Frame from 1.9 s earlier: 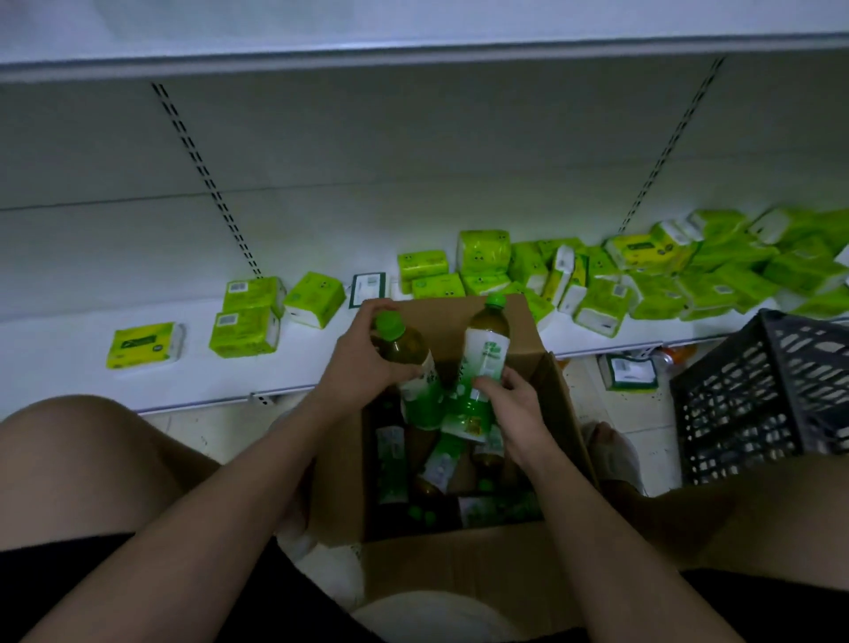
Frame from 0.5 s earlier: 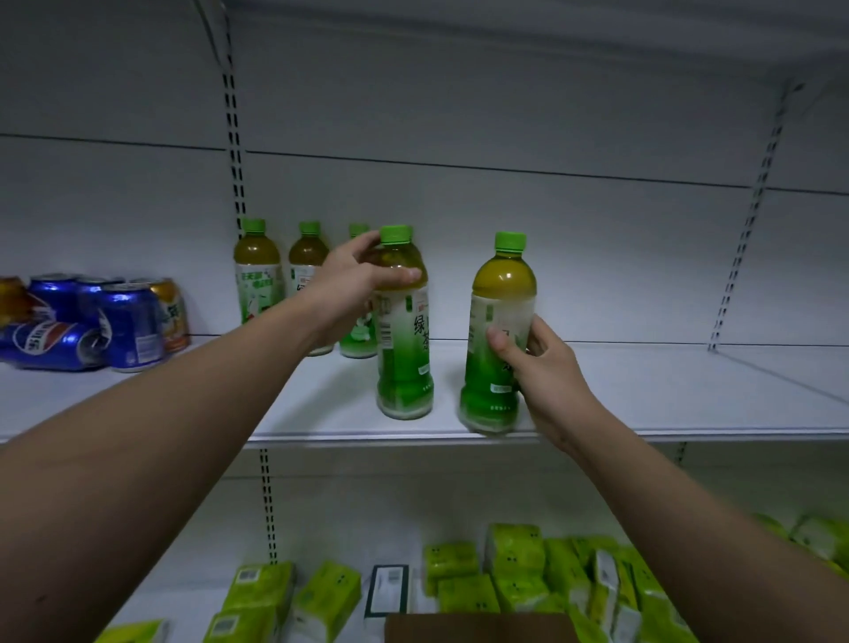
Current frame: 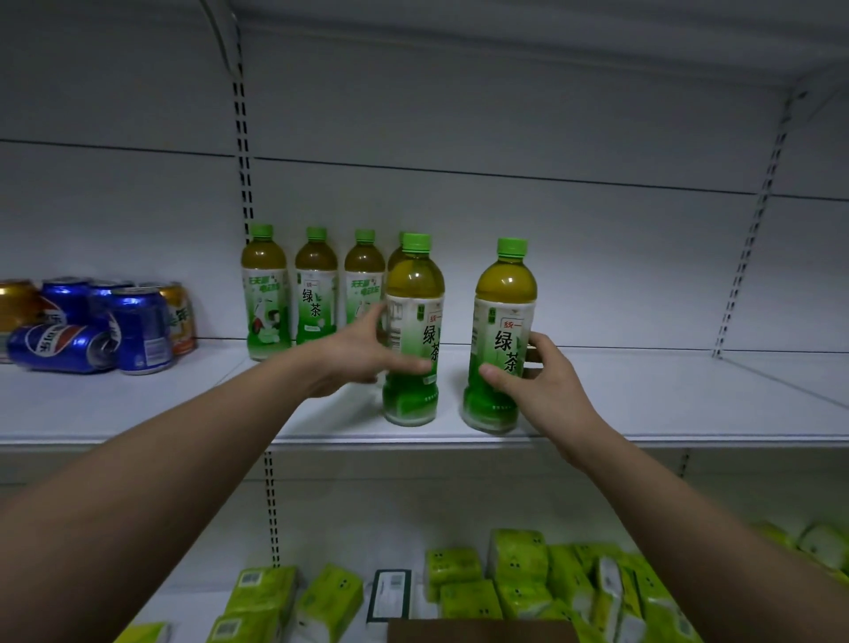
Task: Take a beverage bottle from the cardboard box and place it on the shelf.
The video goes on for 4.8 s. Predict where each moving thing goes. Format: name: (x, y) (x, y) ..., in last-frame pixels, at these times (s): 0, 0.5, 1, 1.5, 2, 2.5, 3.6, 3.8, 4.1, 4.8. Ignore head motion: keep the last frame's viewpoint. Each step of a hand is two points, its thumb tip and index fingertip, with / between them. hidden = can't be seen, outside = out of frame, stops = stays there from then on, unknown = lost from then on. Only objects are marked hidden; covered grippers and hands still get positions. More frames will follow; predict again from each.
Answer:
green tea bottle: (413, 331) (446, 323) (464, 310) (462, 306) (450, 306) (448, 304) (501, 469) stops
green tea bottle: (500, 337) (517, 329) (516, 316) (498, 312) (483, 308) (481, 306) (540, 470) stops
left hand: (432, 367)/(407, 308) (447, 383)/(423, 341) (466, 363)/(439, 335) (459, 348)/(439, 334) (449, 345)/(431, 322) (444, 344)/(437, 334) (477, 533)/(472, 529) outside outside outside
right hand: (482, 363)/(506, 330) (491, 369)/(516, 338) (494, 355)/(514, 330) (483, 339)/(504, 322) (480, 340)/(496, 316) (479, 342)/(505, 321) (521, 504)/(531, 521) (510, 636)/outside outside outside

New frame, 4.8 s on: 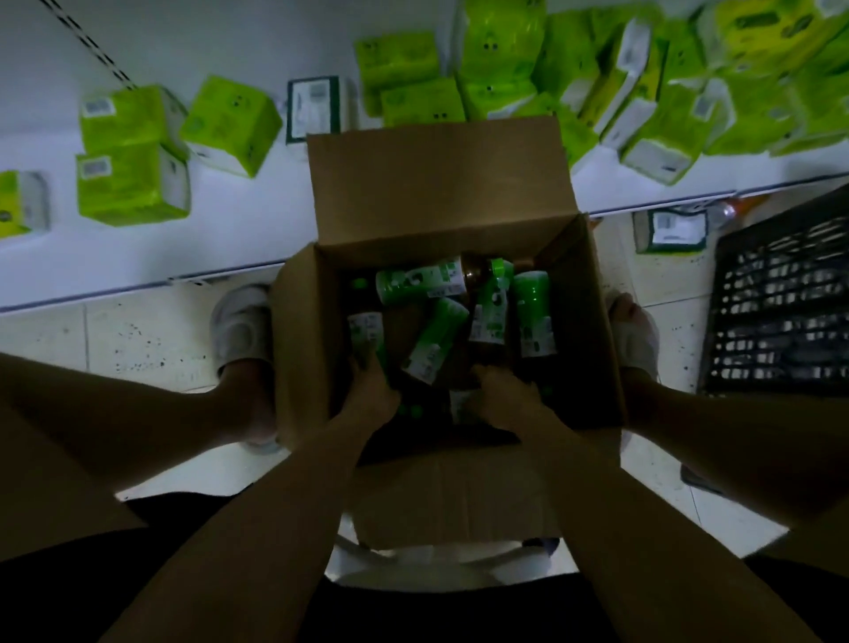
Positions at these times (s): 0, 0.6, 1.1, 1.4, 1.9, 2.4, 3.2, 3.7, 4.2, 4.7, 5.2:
green tea bottle: (432, 347) (432, 347) (440, 338) (442, 341) (442, 341) (399, 320) hidden hidden hidden hidden hidden
green tea bottle: (467, 407) (465, 403) (472, 385) (489, 358) (533, 351) (517, 325) hidden hidden hidden hidden hidden
left hand: (404, 377)/(362, 339) (398, 385)/(361, 344) (436, 351)/(415, 334) (441, 326)/(427, 331) (452, 377)/(423, 333) (401, 348)/(377, 315) unknown
right hand: (467, 400)/(472, 373) (472, 414)/(460, 383) (479, 397)/(475, 364) (484, 378)/(497, 344) (517, 364)/(543, 337) (501, 321)/(529, 292) unknown

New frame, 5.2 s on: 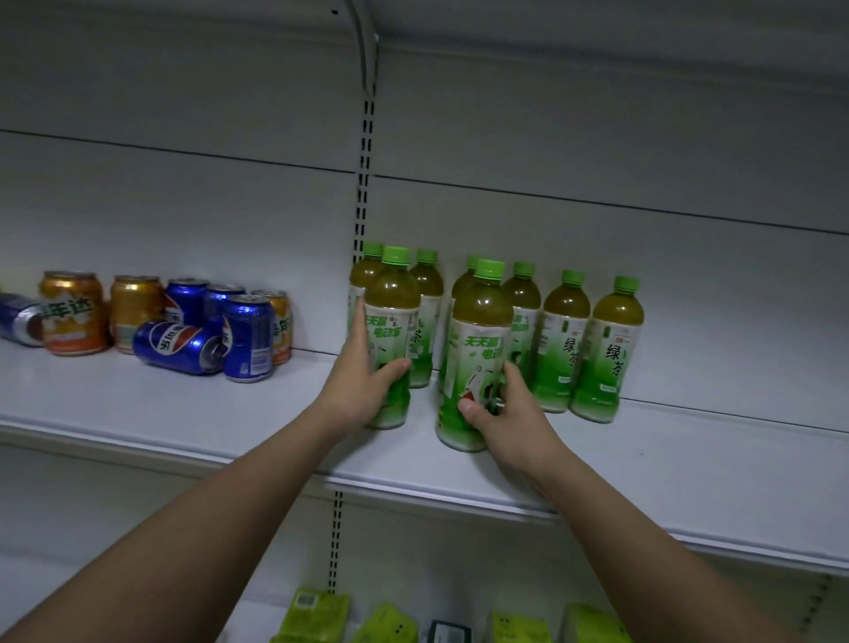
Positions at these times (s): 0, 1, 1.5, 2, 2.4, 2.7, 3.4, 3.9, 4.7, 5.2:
green tea bottle: (389, 338) (353, 318) stops
green tea bottle: (475, 355) (411, 326) stops
left hand: (410, 362)/(376, 290) (378, 377)/(332, 303) (382, 378)/(335, 316) (478, 612)/(489, 592) outside outside outside outside outside outside
right hand: (458, 399)/(479, 357) (395, 379)/(425, 343) (402, 380)/(431, 356) (524, 556)/(522, 562) outside outside outside outside outside outside

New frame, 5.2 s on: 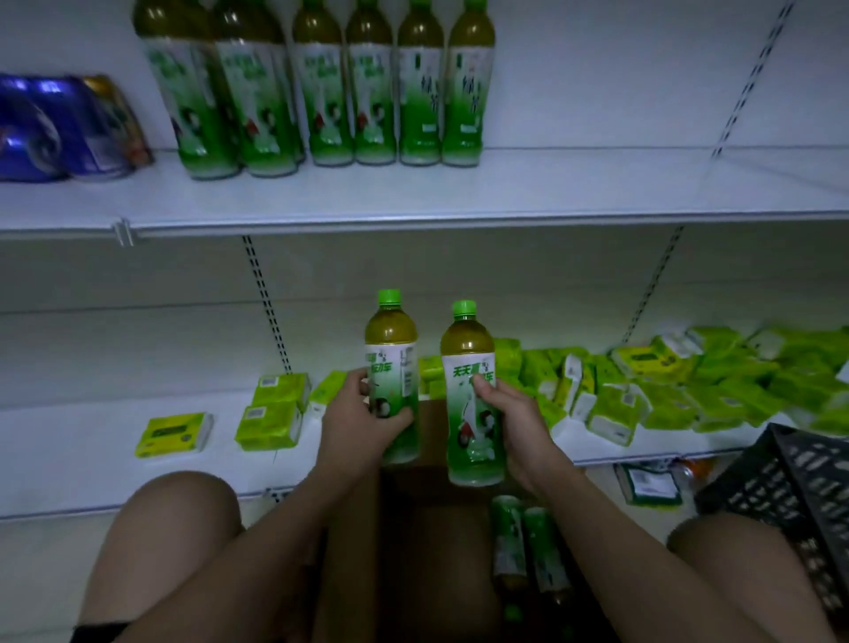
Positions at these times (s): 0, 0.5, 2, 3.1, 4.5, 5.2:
green tea bottle: (391, 377) (311, 177) (314, 82) (326, 175) stops
green tea bottle: (471, 394) (441, 230) (365, 81) (369, 159) stops
green tea bottle: (509, 554) (509, 554) (509, 554) (509, 554) (493, 549) (462, 543)
green tea bottle: (548, 563) (548, 563) (548, 563) (548, 563) (537, 548) (522, 556)
left hand: (412, 411)/(381, 375) (346, 238)/(301, 182) (333, 127)/(299, 98) (437, 354)/(442, 346) (509, 572)/(503, 576) (475, 551)/(441, 536)
right hand: (468, 385)/(456, 380) (431, 225)/(431, 217) (346, 79)/(370, 54) (459, 319)/(456, 326) (530, 572)/(540, 544) (517, 537)/(522, 529)

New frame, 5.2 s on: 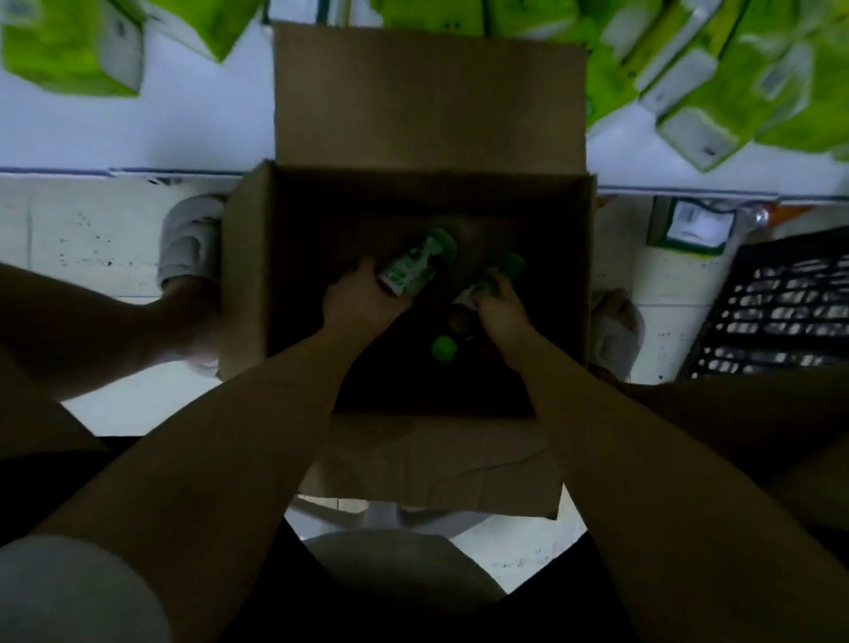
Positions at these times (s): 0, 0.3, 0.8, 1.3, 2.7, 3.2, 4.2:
green tea bottle: (409, 270) (372, 309) (391, 292) (399, 297) hidden hidden hidden
green tea bottle: (478, 302) (464, 323) (446, 332) (446, 331) hidden hidden hidden
left hand: (414, 295)/(376, 266) (379, 313)/(348, 285) (410, 312)/(389, 256) (413, 324)/(405, 267) unknown
right hand: (475, 286)/(488, 270) (465, 310)/(455, 317) (461, 327)/(445, 315) (431, 365)/(449, 307) unknown

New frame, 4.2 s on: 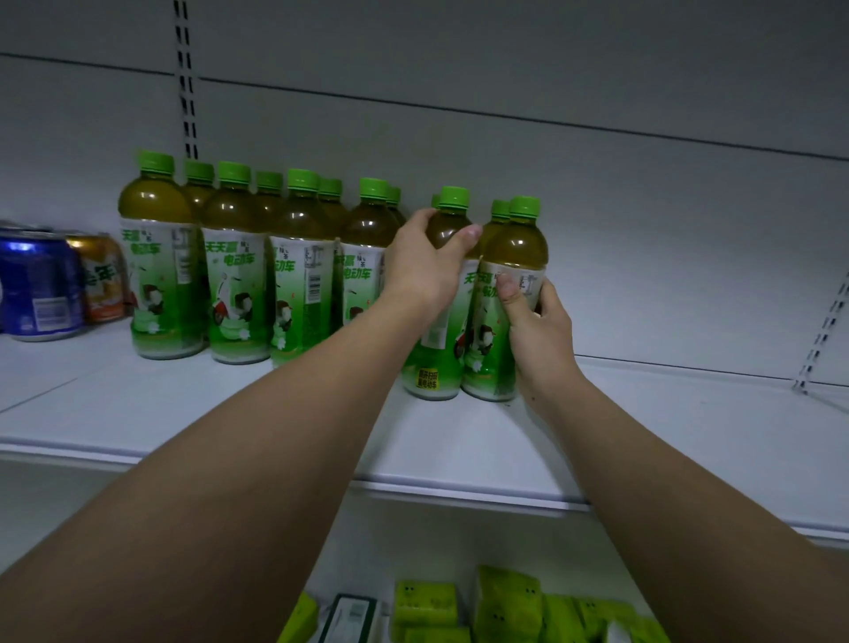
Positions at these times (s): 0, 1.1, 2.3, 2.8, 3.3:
green tea bottle: (162, 257) (162, 257) (191, 249) (183, 244) (179, 242)
green tea bottle: (236, 264) (236, 264) (255, 267) (247, 263) (243, 259)
green tea bottle: (366, 259) (374, 275) (370, 275) (361, 278) (361, 278)
green tea bottle: (442, 294) (439, 285) (434, 281) (435, 285) (423, 280)
green tea bottle: (505, 300) (503, 280) (487, 296) (492, 283) (483, 280)
left hand: (476, 218)/(432, 196) (392, 341)/(362, 231) (279, 316)/(154, 221) (291, 318)/(181, 216) (280, 319)/(199, 242)
right hand: (499, 268)/(501, 266) (425, 344)/(462, 246) (317, 345)/(343, 242) (385, 329)/(469, 249) (381, 324)/(466, 248)

